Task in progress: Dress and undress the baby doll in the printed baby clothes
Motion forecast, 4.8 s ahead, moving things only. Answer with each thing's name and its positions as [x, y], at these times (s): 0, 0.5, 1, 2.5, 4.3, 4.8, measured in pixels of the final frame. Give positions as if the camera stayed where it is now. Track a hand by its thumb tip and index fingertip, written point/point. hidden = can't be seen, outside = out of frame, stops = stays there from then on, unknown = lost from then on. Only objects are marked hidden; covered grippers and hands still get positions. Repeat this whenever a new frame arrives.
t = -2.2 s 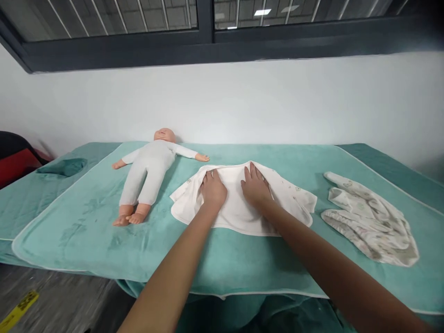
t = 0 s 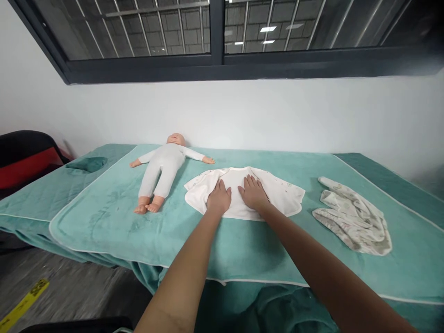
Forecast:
baby doll: [167, 162] [167, 162] [167, 162] [243, 172] [247, 184] [252, 184]
printed baby shirt: [239, 192] [240, 192] [233, 190] [233, 190] [217, 194] [220, 192]
left hand: [230, 188]/[222, 181] [229, 199]/[224, 189] [180, 191]/[182, 183] [256, 229]/[245, 213] [206, 171]/[205, 172] [197, 174]/[195, 171]
right hand: [241, 188]/[246, 178] [237, 198]/[241, 187] [223, 203]/[221, 192] [241, 143]/[242, 150] [216, 167]/[216, 166] [220, 171]/[223, 170]

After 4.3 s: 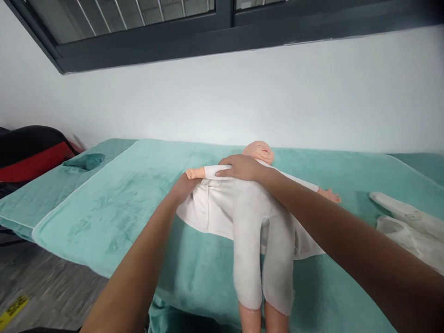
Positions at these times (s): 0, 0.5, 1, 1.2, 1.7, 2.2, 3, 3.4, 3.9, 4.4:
baby doll: [260, 202] [267, 203] [266, 202] [266, 202] [256, 202] [269, 208] [247, 204] [240, 202] [233, 205] hidden
printed baby shirt: [219, 209] [222, 208] [223, 203] [223, 202] [285, 228] [246, 215] [283, 223] [273, 220] [274, 211] [292, 211]
left hand: [205, 178]/[204, 179] [193, 182]/[191, 179] [218, 175]/[216, 172] [212, 182]/[207, 181] [240, 158]/[238, 163] [268, 175]/[268, 177] [281, 185]/[287, 181] [273, 172]/[277, 171] [261, 175]/[267, 175] unknown
right hand: [217, 174]/[219, 172] [223, 180]/[227, 178] [244, 169]/[241, 165] [294, 176]/[290, 180] [280, 191]/[275, 180] [280, 191]/[274, 181] [297, 197]/[286, 199] [279, 196]/[286, 193] [320, 176]/[326, 188] [308, 192]/[291, 181]

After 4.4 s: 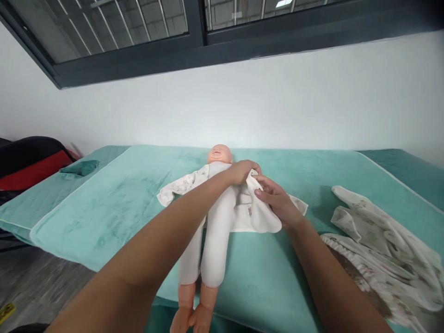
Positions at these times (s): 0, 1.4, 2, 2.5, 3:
printed baby shirt: [250, 205] [224, 175] [223, 176] [218, 176] [217, 177]
right hand: [256, 188]/[250, 180] [241, 176]/[243, 174] [245, 189]/[251, 185] [231, 202]/[232, 192] [234, 199]/[235, 202]

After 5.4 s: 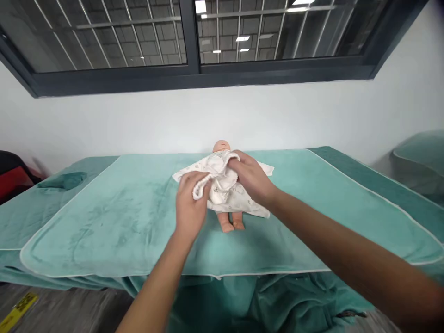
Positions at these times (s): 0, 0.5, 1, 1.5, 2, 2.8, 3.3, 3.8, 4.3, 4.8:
printed baby pants: [225, 188] [219, 165] [203, 201] [212, 214] [216, 214] [214, 223] [234, 235] [231, 240] [231, 218] [233, 216]
left hand: [211, 183]/[210, 174] [183, 108]/[185, 113] [189, 152]/[187, 151] [212, 168]/[209, 176] [216, 177]/[218, 173] [216, 184]/[216, 177] [241, 214]/[240, 211] [244, 217]/[244, 214] [237, 190]/[238, 190] [236, 199]/[238, 192]
right hand: [227, 159]/[227, 166] [239, 106]/[212, 88] [215, 181]/[221, 183] [221, 208]/[219, 207] [219, 192]/[212, 192] [219, 203]/[218, 202] [243, 220]/[239, 218] [246, 218]/[241, 216] [250, 195]/[249, 199] [251, 185]/[250, 188]

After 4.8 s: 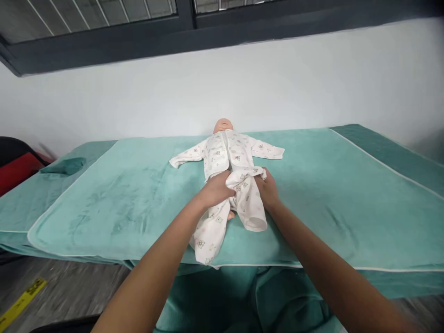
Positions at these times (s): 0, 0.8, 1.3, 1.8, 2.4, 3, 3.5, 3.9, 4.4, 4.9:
printed baby pants: [232, 205] [227, 196] [227, 193] [226, 196] [230, 195] [234, 191] [241, 208] [235, 213] [235, 207] [229, 204]
left hand: [234, 189]/[237, 181] [227, 172]/[226, 170] [226, 167]/[223, 169] unknown
right hand: [253, 172]/[253, 176] [243, 165]/[237, 161] [226, 166]/[227, 166] [229, 184]/[218, 177] [225, 182]/[218, 177] [224, 172]/[217, 170] [230, 194]/[228, 192] [230, 195]/[230, 194] [228, 192]/[230, 190] [220, 191]/[226, 191]

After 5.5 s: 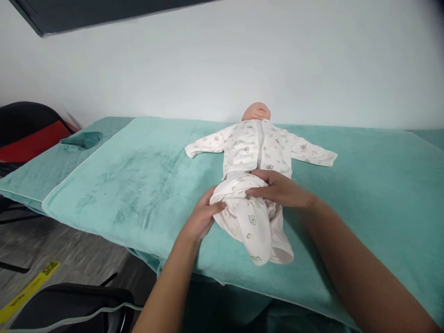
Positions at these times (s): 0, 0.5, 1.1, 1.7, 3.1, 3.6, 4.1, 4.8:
printed baby pants: [251, 215] [248, 213] [252, 220] [249, 219] [244, 229] [245, 239] [252, 235] [256, 231]
left hand: [230, 203]/[231, 187] [222, 190]/[219, 188] [242, 219]/[229, 184] [233, 236]/[234, 225] [230, 263]/[218, 249] [229, 261]/[222, 251] [244, 241]/[233, 219] [239, 220]/[233, 212]
right hand: [245, 193]/[242, 191] [247, 204]/[249, 199] [250, 191]/[250, 186] [248, 189]/[247, 187] [245, 200]/[245, 191] [242, 207]/[254, 202] [246, 209]/[248, 200] [245, 218]/[248, 204]

